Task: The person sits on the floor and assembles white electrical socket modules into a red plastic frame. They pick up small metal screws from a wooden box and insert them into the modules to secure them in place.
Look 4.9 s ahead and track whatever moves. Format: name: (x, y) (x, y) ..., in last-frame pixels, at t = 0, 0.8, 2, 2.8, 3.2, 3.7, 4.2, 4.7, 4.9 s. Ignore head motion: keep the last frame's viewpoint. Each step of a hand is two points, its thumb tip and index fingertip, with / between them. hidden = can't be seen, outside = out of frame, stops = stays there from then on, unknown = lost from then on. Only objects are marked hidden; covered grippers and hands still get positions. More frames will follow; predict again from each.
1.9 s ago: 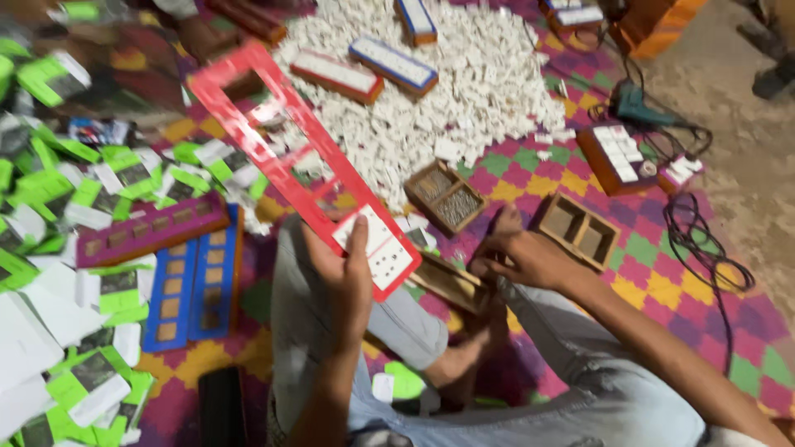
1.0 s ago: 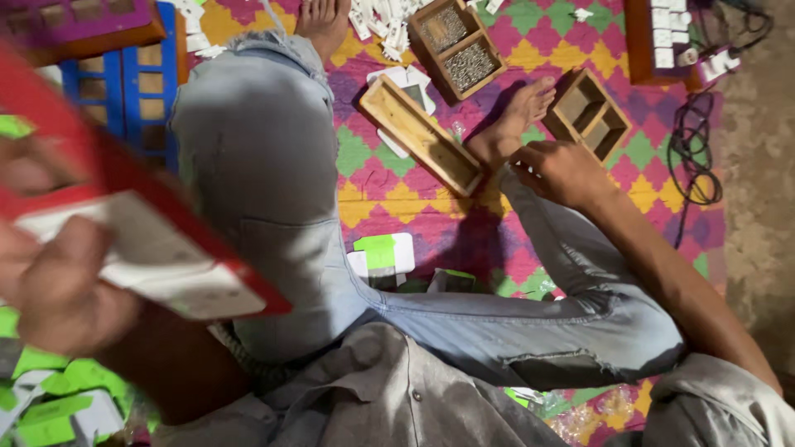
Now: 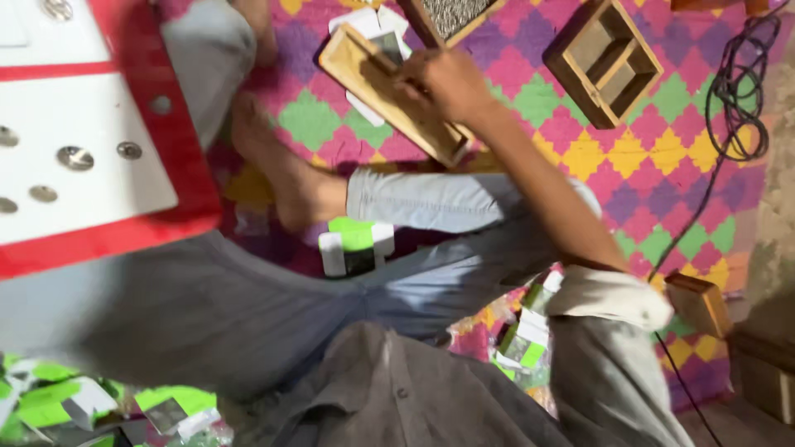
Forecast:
red plastic frame with white socket modules: (93, 87) outside (286, 81) (277, 97) (269, 98) (286, 101) (282, 87) (293, 72) (299, 72)
long narrow wooden tray: (394, 96) (390, 88) (398, 77) stops
small metal screw: hidden hidden hidden hidden hidden hidden hidden (428, 56) (382, 102)
left hand: (16, 30)/(73, 7) outside (339, 149)/(317, 138) (329, 160)/(309, 151) (323, 162)/(301, 152) (336, 163)/(314, 154) (335, 154)/(316, 144) (341, 127)/(313, 113) (344, 127)/(319, 117)
right hand: (402, 91)/(399, 82) (381, 84)/(379, 79) (449, 37)/(446, 28) (449, 55)/(457, 42) (457, 73)/(470, 59) (473, 34)/(472, 14) (473, 33)/(476, 29) (434, 37)/(430, 28) (404, 80)/(401, 87)

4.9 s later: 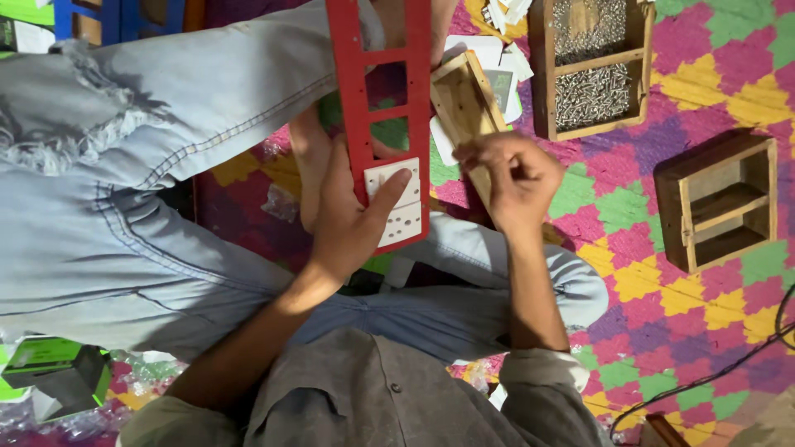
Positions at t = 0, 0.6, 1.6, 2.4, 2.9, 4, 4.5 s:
red plastic frame with white socket modules: (385, 99) (396, 99) (455, 33) (437, 47) (376, 66) hidden hidden
small metal screw: (457, 154) (424, 182) hidden hidden (375, 146) hidden hidden
left hand: (404, 175)/(384, 153) (411, 179)/(392, 157) (422, 104)/(410, 75) (406, 133)/(392, 107) (369, 146)/(348, 130) unknown
right hand: (491, 142)/(483, 149) (440, 175)/(435, 177) (410, 106)/(411, 98) (413, 129)/(413, 127) (380, 154)/(382, 149) (466, 261)/(465, 252) unknown

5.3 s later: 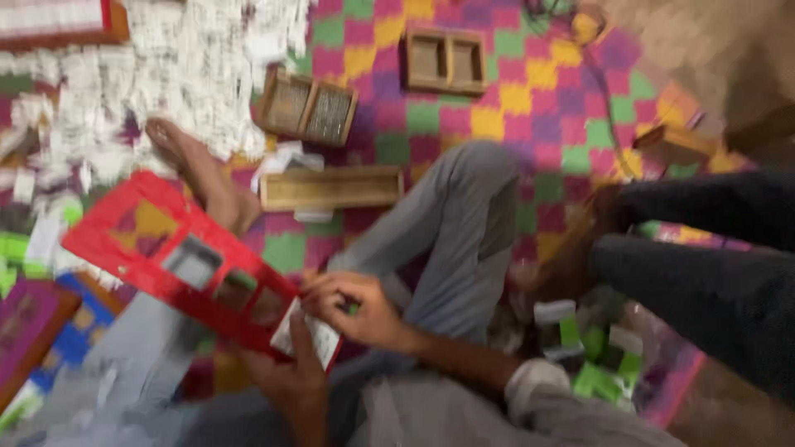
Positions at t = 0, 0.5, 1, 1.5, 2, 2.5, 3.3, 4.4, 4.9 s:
red plastic frame with white socket modules: (205, 271) (202, 320) (295, 171) (319, 131) (324, 128) (272, 145) (337, 125) (384, 83) (401, 126)
black smartphone: hidden hidden (220, 433) (220, 433) (220, 433) (220, 433) hidden (267, 345) hidden
small metal screw: (302, 298) (336, 339) (343, 215) (355, 165) (358, 168) hidden hidden hidden hidden
left hand: (296, 320)/(254, 311) (342, 364)/(299, 357) (336, 222)/(312, 206) (346, 170)/(329, 163) (352, 178)/(338, 172) (302, 176)/(283, 169) (366, 144)/(336, 132) (285, 349)/(236, 326) (296, 375)/(264, 372)
right hand: (319, 309)/(316, 304) (346, 342)/(346, 331) (354, 216)/(352, 208) (355, 172)/(358, 166) (359, 167)/(363, 186) (364, 155)/(372, 158) (380, 126)/(371, 131) (399, 169)/(407, 95) (412, 207)/(428, 126)

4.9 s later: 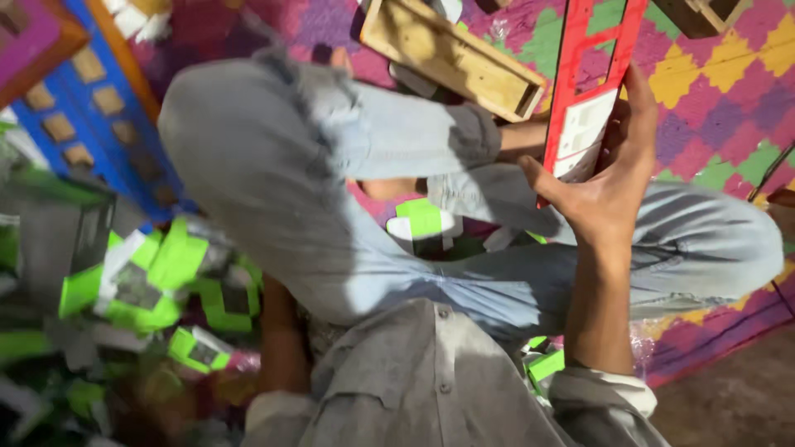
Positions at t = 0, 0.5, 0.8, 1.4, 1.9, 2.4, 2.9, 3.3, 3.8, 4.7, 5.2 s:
red plastic frame with white socket modules: (596, 56) outside outside outside outside outside outside outside outside outside outside
left hand: (296, 220)/(267, 203) (291, 211)/(269, 198) (286, 201)/(268, 193) (232, 110)/(214, 110) (497, 140)/(473, 110) (499, 119)/(482, 105) (491, 76)/(476, 76) (481, 117)/(466, 109) (497, 115)/(481, 108) (449, 12)/(479, 8) outside
right hand: (530, 162)/(628, 80) (555, 48)/outside (565, 30)/outside (581, 28)/outside (587, 40)/outside (581, 36)/outside (560, 52)/outside (571, 36)/outside (573, 41)/outside (440, 125)/(488, 20) outside

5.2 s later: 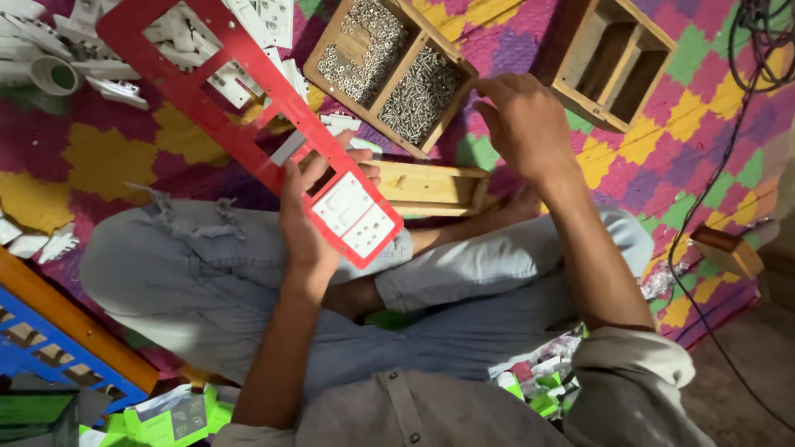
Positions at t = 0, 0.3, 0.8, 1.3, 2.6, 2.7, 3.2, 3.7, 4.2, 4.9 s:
red plastic frame with white socket modules: (255, 118) (251, 114) (262, 121) (266, 116) (258, 119) (259, 118) (259, 115) (310, 109) (306, 112) (275, 121)
small metal screw: hidden hidden hidden hidden (436, 63) (436, 63) (431, 69) (422, 62) (423, 110) hidden
left hand: (282, 161)/(349, 136) (280, 170)/(344, 148) (294, 171)/(348, 144) (299, 164)/(346, 137) (297, 165)/(342, 139) (298, 166)/(342, 138) (300, 161)/(344, 138) (310, 141)/(362, 139) (321, 146)/(330, 138) (291, 150)/(291, 143)
right hand: (475, 112)/(474, 88) (447, 114)/(453, 76) (431, 119)/(429, 79) (409, 115)/(401, 71) (453, 72)/(437, 52) (453, 73)/(437, 53) (433, 74)/(429, 64) (428, 67)/(429, 58) (429, 116)/(427, 107) (402, 151)/(402, 127)

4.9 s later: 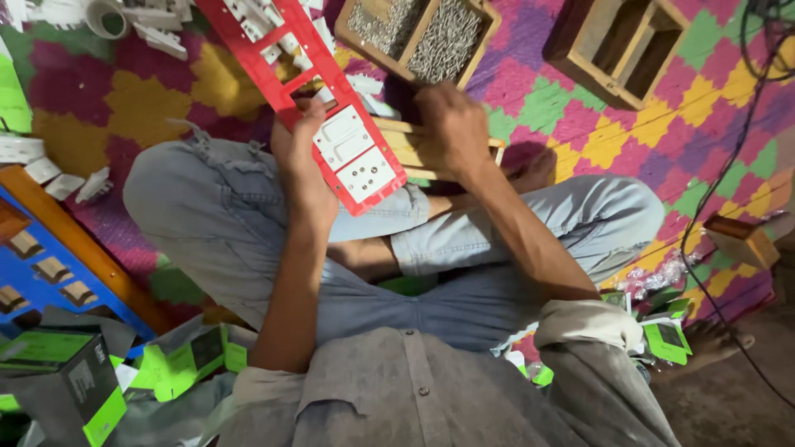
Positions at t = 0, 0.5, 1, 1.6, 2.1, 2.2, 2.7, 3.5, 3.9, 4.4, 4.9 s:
red plastic frame with white socket modules: (301, 81) (288, 67) (306, 65) (307, 56) (296, 55) (297, 54) (355, 66) (379, 89) (385, 88) (386, 87) (374, 79)
small metal screw: hidden hidden hidden hidden hidden hidden (441, 119) (417, 153) (417, 152) (412, 153) (409, 141)
left hand: (314, 110)/(313, 106) (326, 116)/(311, 99) (341, 114)/(326, 98) (343, 108)/(326, 90) (334, 110)/(315, 88) (340, 113)/(317, 87) (383, 143)/(363, 113) (399, 158)/(381, 135) (405, 156)/(387, 133) (401, 156)/(385, 134) (399, 150)/(380, 119)
right hand: (418, 125)/(419, 101) (361, 115)/(361, 100) (362, 95)/(356, 81) (361, 93)/(361, 80) (363, 91)/(363, 79) (372, 91)/(372, 79) (447, 124)/(443, 114) (422, 162)/(424, 148) (425, 157)/(425, 145) (413, 159)/(416, 146) (413, 151)/(413, 140)

